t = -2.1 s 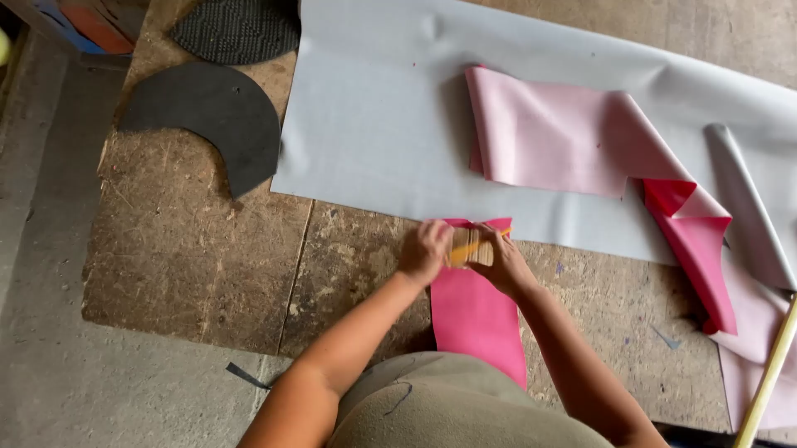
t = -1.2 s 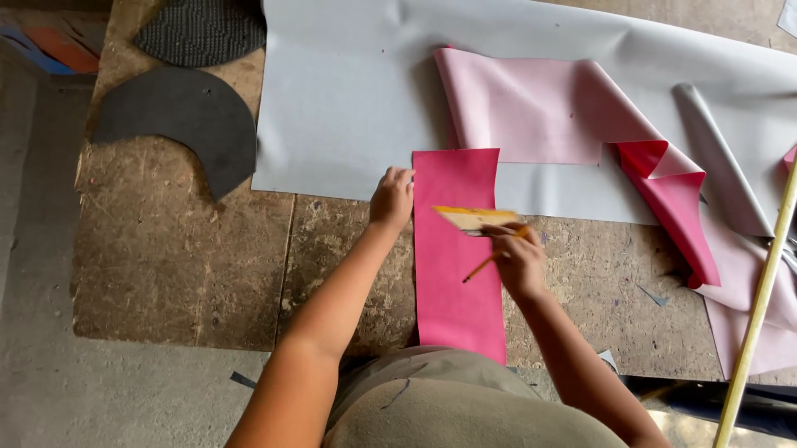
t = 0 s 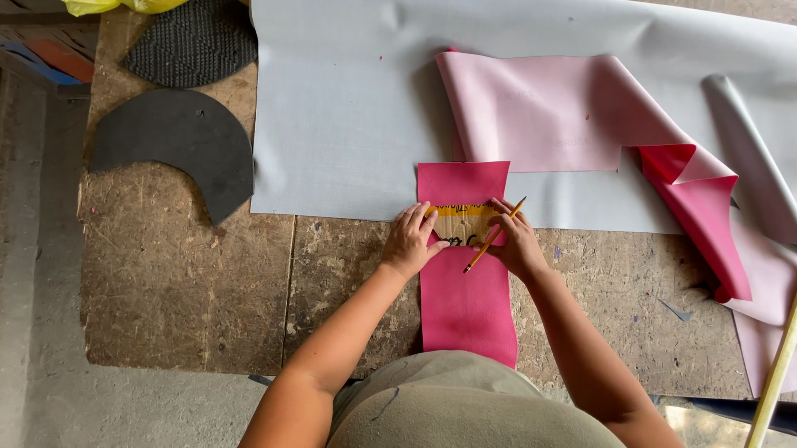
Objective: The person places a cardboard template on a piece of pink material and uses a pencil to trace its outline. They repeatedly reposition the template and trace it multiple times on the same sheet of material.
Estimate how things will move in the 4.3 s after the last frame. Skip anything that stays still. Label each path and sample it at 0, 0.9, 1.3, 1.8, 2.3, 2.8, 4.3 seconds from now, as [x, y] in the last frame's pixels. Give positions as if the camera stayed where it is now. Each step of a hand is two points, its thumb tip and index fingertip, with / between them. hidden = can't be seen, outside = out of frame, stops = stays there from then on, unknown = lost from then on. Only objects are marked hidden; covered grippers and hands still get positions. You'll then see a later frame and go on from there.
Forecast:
yellow pencil: [494, 235] [500, 233] [501, 232] [494, 263] [479, 270] [454, 253] [489, 265]
left hand: [450, 244]/[436, 213] [449, 242]/[436, 210] [446, 225]/[449, 211] [459, 239]/[452, 226] [445, 234]/[475, 218] [481, 215]/[456, 219] [490, 230]/[481, 223]
right hand: [476, 246]/[489, 224] [485, 243]/[494, 223] [483, 242]/[493, 222] [471, 252]/[464, 245] [460, 253]/[455, 250] [433, 226]/[432, 225] [463, 253]/[458, 253]

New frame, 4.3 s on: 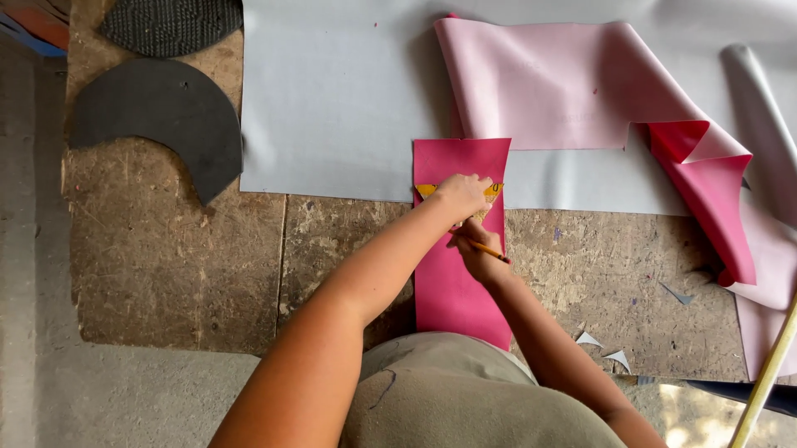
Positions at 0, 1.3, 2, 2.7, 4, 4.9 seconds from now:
trapezoid cardboard template: [463, 203] [468, 208] [470, 211] [469, 209] [459, 251] [460, 213]
yellow pencil: [483, 248] [538, 198] [524, 233] [523, 230] [502, 247] [495, 222]
left hand: [486, 211]/[477, 204] [483, 211]/[476, 201] [488, 211]/[477, 200] [486, 209]/[471, 199] [429, 246]/[423, 247] [434, 218]/[434, 207]
right hand: [456, 235]/[451, 235] [520, 192]/[513, 195] [502, 226]/[496, 234] [501, 222]/[499, 229] [485, 246]/[497, 242] [478, 235]/[491, 215]

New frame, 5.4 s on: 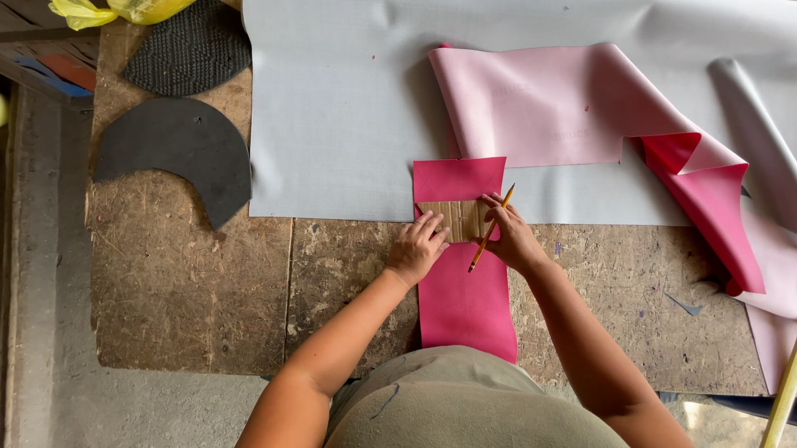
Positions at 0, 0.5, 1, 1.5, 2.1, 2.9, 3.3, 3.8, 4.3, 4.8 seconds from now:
trapezoid cardboard template: [460, 220] [460, 220] [460, 220] [460, 219] [469, 221] [456, 264] [457, 236] [459, 223] stops
yellow pencil: [491, 228] [492, 228] [499, 229] [497, 230] [522, 245] [471, 271] [497, 261] [501, 246] stops
left hand: [447, 244]/[446, 230] [446, 243]/[447, 231] [441, 233]/[448, 229] [451, 231]/[456, 222] [476, 210]/[465, 215] [454, 228]/[464, 223] [426, 265]/[429, 238] [431, 242]/[433, 231] stops
right hand: [471, 242]/[487, 220] [473, 241]/[488, 221] [482, 241]/[494, 222] [481, 242]/[492, 223] [508, 222]/[506, 216] [442, 282]/[467, 259] [478, 264]/[491, 252] [487, 244]/[496, 241] stops

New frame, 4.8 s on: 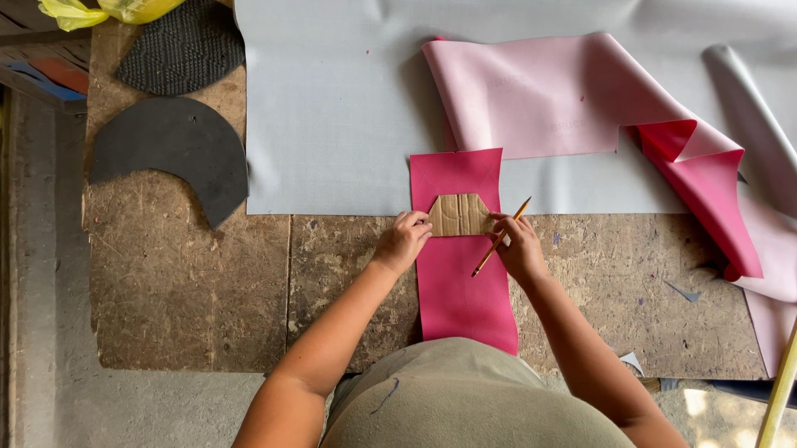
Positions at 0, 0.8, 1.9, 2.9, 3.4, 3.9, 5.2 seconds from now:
trapezoid cardboard template: [458, 215] [459, 212] [444, 225] [463, 213] [460, 215] [466, 215] [472, 234]
yellow pencil: [501, 236] [503, 235] [441, 203] [498, 189] [528, 182] [534, 219] [578, 283]
left hand: [430, 235]/[433, 229] [472, 246]/[471, 228] [470, 251]/[479, 238] [472, 238]/[477, 234] [471, 239]/[485, 220] [479, 234]/[490, 218] [474, 233]/[469, 188]
right hand: [489, 234]/[497, 233] [497, 233]/[498, 233] [436, 206]/[435, 203] [424, 233]/[427, 236] [501, 176]/[499, 182] [512, 218]/[517, 229] [571, 263]/[563, 256]

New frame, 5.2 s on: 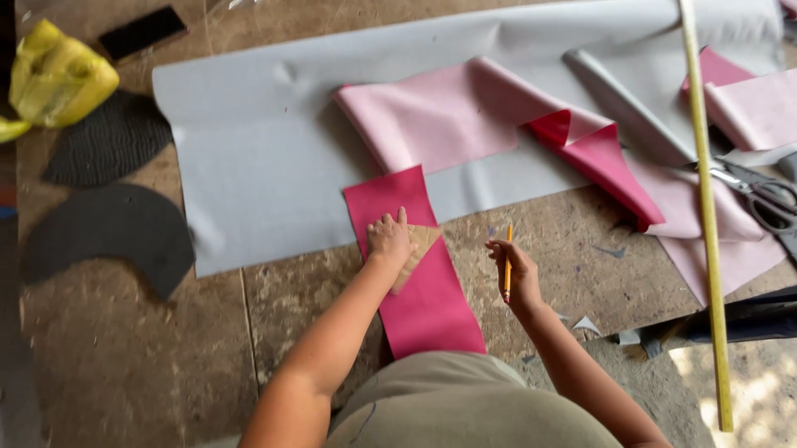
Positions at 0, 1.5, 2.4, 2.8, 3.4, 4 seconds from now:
trapezoid cardboard template: [415, 248] [410, 274] [414, 272] stops
yellow pencil: [508, 264] [440, 271] [441, 269] [452, 272] [420, 308] [419, 308]
left hand: [417, 246]/[401, 207] [399, 296]/[389, 273] [398, 286]/[392, 268] [410, 276]/[417, 267] [422, 276]/[410, 257] [431, 267]/[414, 261]
right hand: [497, 248]/[489, 244] [439, 289]/[431, 269] [437, 287]/[430, 266] [432, 287]/[441, 262] [402, 303]/[393, 298] [399, 303]/[391, 294]

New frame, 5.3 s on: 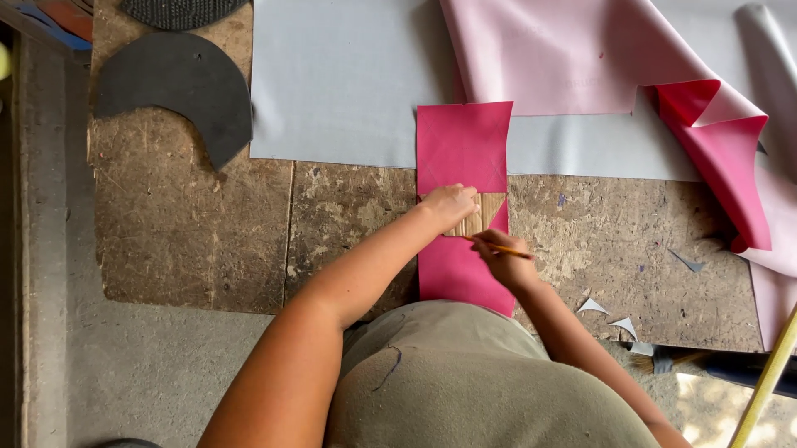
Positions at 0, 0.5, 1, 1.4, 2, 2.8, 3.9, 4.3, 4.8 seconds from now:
trapezoid cardboard template: [471, 215] [470, 217] [470, 217] [472, 216] [484, 220] [474, 212] [473, 211] [452, 248] [408, 283]
yellow pencil: [499, 248] [513, 243] [542, 232] [527, 218] [532, 224] [530, 214] [510, 254] [508, 267] [515, 275]
left hand: [477, 211]/[463, 214] [477, 211]/[464, 215] [476, 207]/[481, 213] [495, 214]/[482, 215] [497, 217]/[490, 219] [494, 206]/[485, 209] [488, 205]/[485, 203] [433, 239]/[451, 228] [394, 275]/[402, 243]
right hand: [473, 242]/[472, 238] [488, 237]/[486, 238] [513, 223]/[513, 222] [514, 204]/[512, 203] [523, 209]/[526, 208] [518, 202]/[517, 203] [493, 244]/[487, 249] [496, 262]/[497, 258] [495, 267]/[496, 260]

